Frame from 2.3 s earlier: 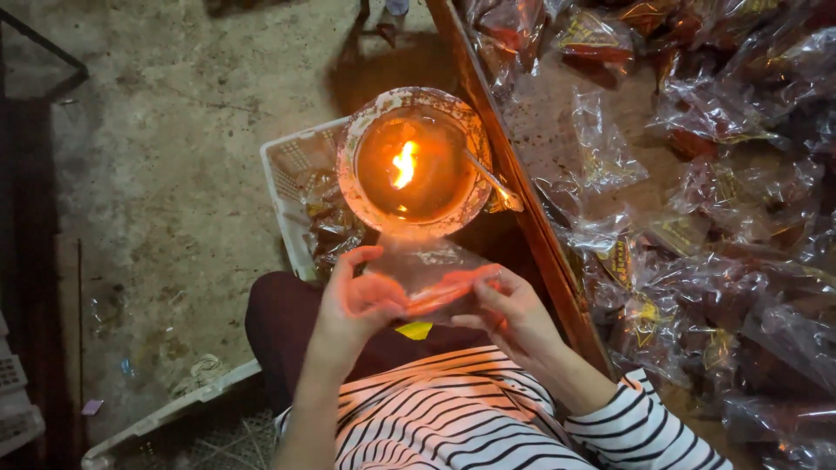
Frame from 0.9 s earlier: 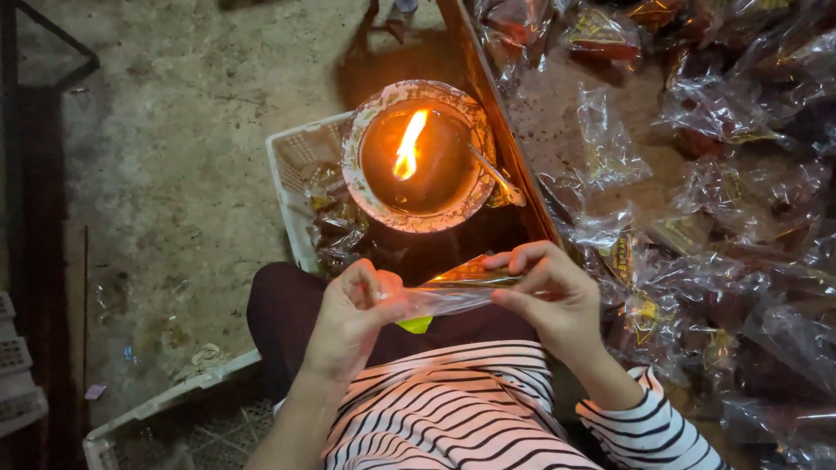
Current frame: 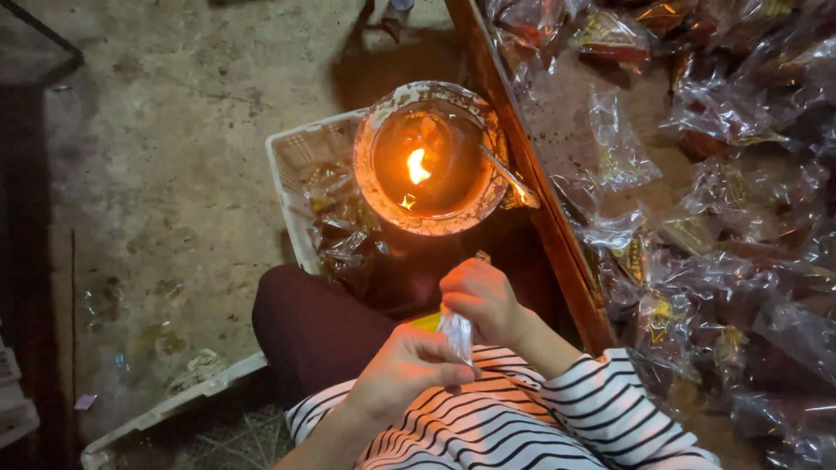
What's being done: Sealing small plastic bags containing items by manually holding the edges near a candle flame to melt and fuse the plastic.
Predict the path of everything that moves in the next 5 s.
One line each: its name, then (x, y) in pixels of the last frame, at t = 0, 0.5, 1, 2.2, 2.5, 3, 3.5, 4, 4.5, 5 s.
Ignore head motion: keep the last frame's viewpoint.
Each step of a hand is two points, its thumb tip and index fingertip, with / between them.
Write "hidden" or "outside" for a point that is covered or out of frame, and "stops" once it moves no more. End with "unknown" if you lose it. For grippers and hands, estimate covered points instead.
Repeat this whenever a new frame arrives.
small clear plastic bag with yellow label: (458, 320) (436, 223) (435, 247) hidden hidden hidden hidden hidden hidden hidden
small clear plastic bag with yellow label: (630, 256) (630, 256) (630, 256) (630, 256) (616, 237) (604, 269) (454, 254) (441, 273) (435, 297) (441, 298)
left hand: (476, 374)/(470, 379) (470, 367)/(474, 366) (430, 269)/(459, 262) (342, 282)/(345, 264) (361, 288)/(369, 276) (466, 321)/(442, 266) (438, 298)/(425, 294) (396, 304)/(396, 317) (401, 284)/(393, 296) (409, 274)/(401, 274)
right hand: (450, 319)/(450, 305) (424, 197)/(430, 208) (424, 215)/(432, 232) (613, 270)/(652, 226) (604, 260)/(638, 206) (608, 318)/(581, 284) (544, 247)/(560, 182) (469, 314)/(465, 286) (468, 311)/(476, 290) (501, 289)/(481, 304)

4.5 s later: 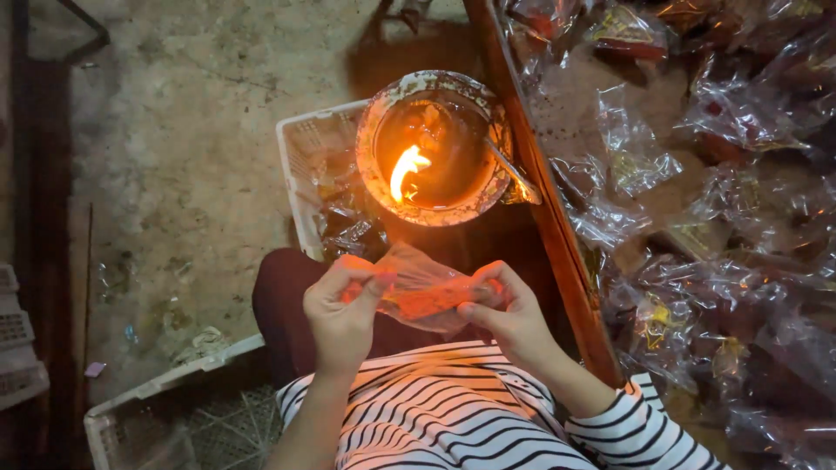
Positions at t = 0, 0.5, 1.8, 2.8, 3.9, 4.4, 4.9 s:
small clear plastic bag with yellow label: (428, 290) (433, 289) (470, 312) (419, 264) (410, 257) (375, 289) hidden
small clear plastic bag with yellow label: (594, 206) (594, 206) (594, 206) (594, 206) (594, 206) (578, 195) (656, 164)
left hand: (391, 273)/(383, 285) (399, 263)/(391, 263) (439, 333)/(410, 342) (436, 294)/(433, 310) (413, 274)/(411, 246) (363, 304)/(378, 294) (402, 295)/(410, 278)
right hand: (461, 306)/(470, 286) (491, 285)/(472, 299) (514, 298)/(543, 306) (425, 242)/(422, 245) (422, 251)/(452, 260) (577, 212)/(575, 177) (615, 182)/(682, 126)

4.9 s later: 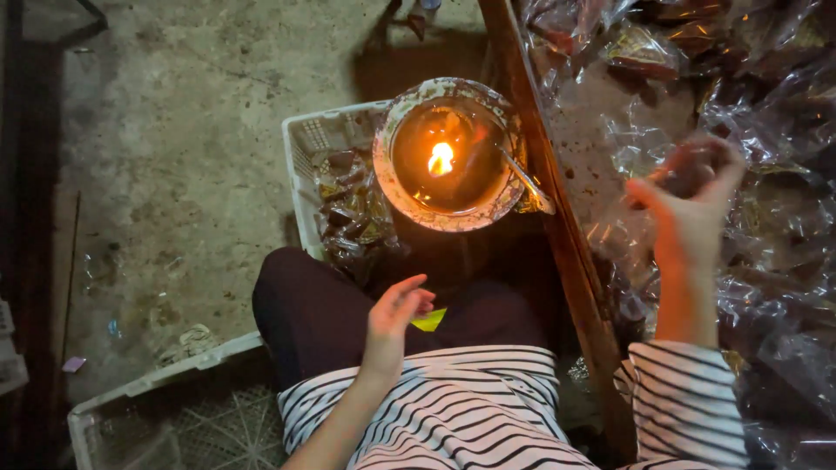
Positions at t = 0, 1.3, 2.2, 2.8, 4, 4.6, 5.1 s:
small clear plastic bag with yellow label: (679, 176) (433, 298) (453, 296) (473, 336) (435, 268) (513, 383) (471, 337)
left hand: (416, 296)/(423, 279) (390, 243)/(391, 281) (447, 291)/(423, 291) (480, 312)/(457, 307) (472, 321)/(457, 285) (361, 296)/(358, 300) (465, 355)/(463, 337)
right hand: (633, 193)/(702, 141) (450, 343)/(439, 322) (464, 319)/(479, 259) (446, 357)/(444, 330) (468, 305)/(470, 275) (547, 419)/(562, 411) (483, 344)/(486, 353)

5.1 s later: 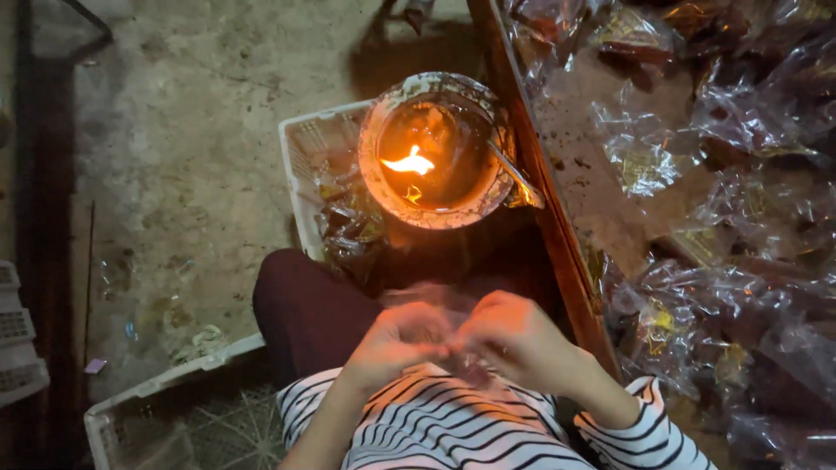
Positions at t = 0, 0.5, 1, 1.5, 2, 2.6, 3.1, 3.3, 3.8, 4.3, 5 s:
small clear plastic bag with yellow label: (451, 337) (419, 295) (435, 283) (449, 275) (431, 301) (432, 283) (447, 287) (459, 284) (482, 303) (458, 315) (426, 297)
left hand: (449, 355)/(447, 337) (438, 305)/(431, 296) (404, 304)/(385, 309) (439, 327)/(419, 269) (375, 302)/(372, 307) (376, 269)/(354, 272) (449, 294)/(444, 298) (453, 309)/(434, 311) (468, 342)/(459, 315) (454, 343)/(430, 360) (421, 342)/(400, 349)
right hand: (463, 344)/(467, 352) (448, 330)/(444, 294) (488, 285)/(495, 291) (522, 265)/(482, 267) (497, 293)/(501, 298) (471, 305)/(480, 303) (463, 312)/(469, 299) (478, 306)/(498, 307) (504, 289)/(533, 296) (450, 334)/(428, 310) (421, 280)/(413, 275)

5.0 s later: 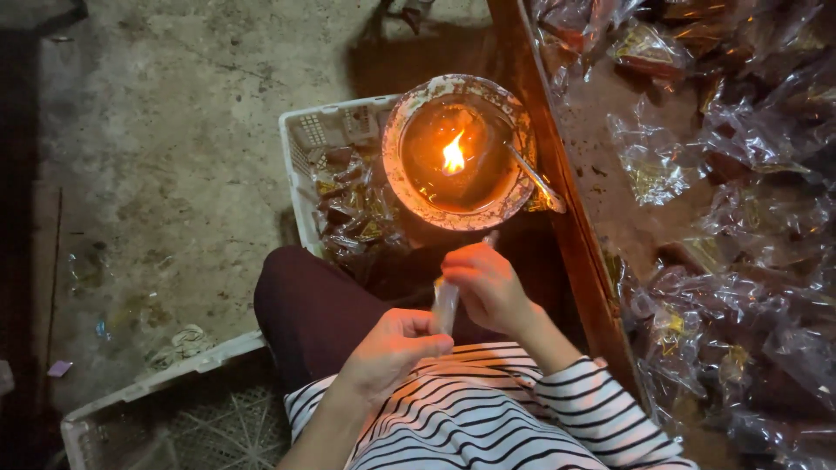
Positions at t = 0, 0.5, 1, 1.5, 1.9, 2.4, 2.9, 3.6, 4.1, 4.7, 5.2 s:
small clear plastic bag with yellow label: (449, 298) (459, 212) (444, 237) (482, 303) (362, 259) hidden hidden hidden hidden hidden hidden
small clear plastic bag with yellow label: (630, 290) (630, 290) (630, 290) (630, 290) (630, 290) (627, 284) (585, 268) (487, 303) (485, 303) (496, 363) (505, 366)
left hand: (455, 343)/(433, 350) (487, 368)/(487, 375) (438, 258)/(428, 230) (464, 304)/(473, 276) (366, 296)/(369, 284) (381, 293)/(389, 280) (507, 354)/(480, 269) (429, 272)/(449, 276) (466, 302)/(453, 282) (493, 306)/(490, 305) (486, 310)/(466, 304)
right hand: (456, 281)/(447, 275) (455, 197)/(455, 207) (460, 246)/(475, 262) (475, 265)/(495, 261) (641, 299)/(649, 275) (628, 313)/(636, 264) (581, 280)/(612, 222) (485, 334)/(488, 290) (497, 309)/(491, 290) (486, 335)/(438, 351) (518, 363)/(498, 376)

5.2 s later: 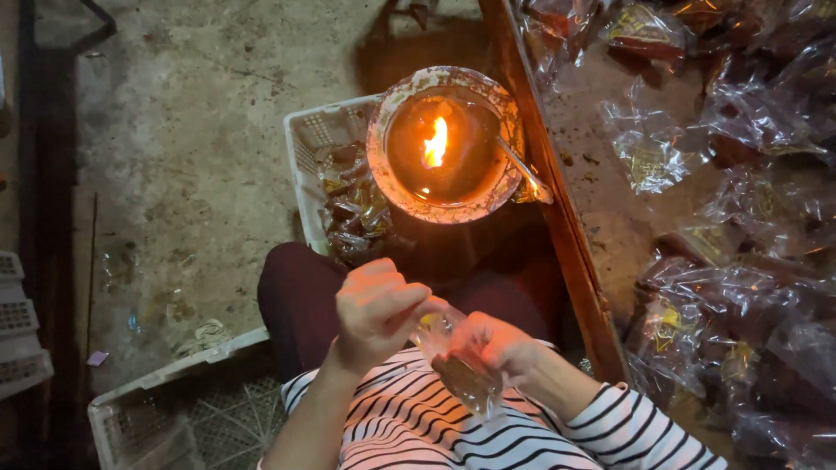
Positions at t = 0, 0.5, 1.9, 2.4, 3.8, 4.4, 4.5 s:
small clear plastic bag with yellow label: (457, 362) (447, 305) (437, 294) (453, 284) (482, 286) (465, 303) (475, 325)
left hand: (445, 305)/(427, 300) (455, 312)/(433, 315) (402, 260)/(388, 286) (439, 292)/(428, 263) (438, 298)/(425, 314) (480, 373)/(477, 367) (482, 384)/(477, 380)
right hand: (488, 359)/(474, 372) (449, 328)/(468, 258) (467, 307)/(471, 296) (502, 287)/(494, 297) (523, 289)/(539, 295) (473, 352)/(447, 316) (474, 350)/(457, 327)

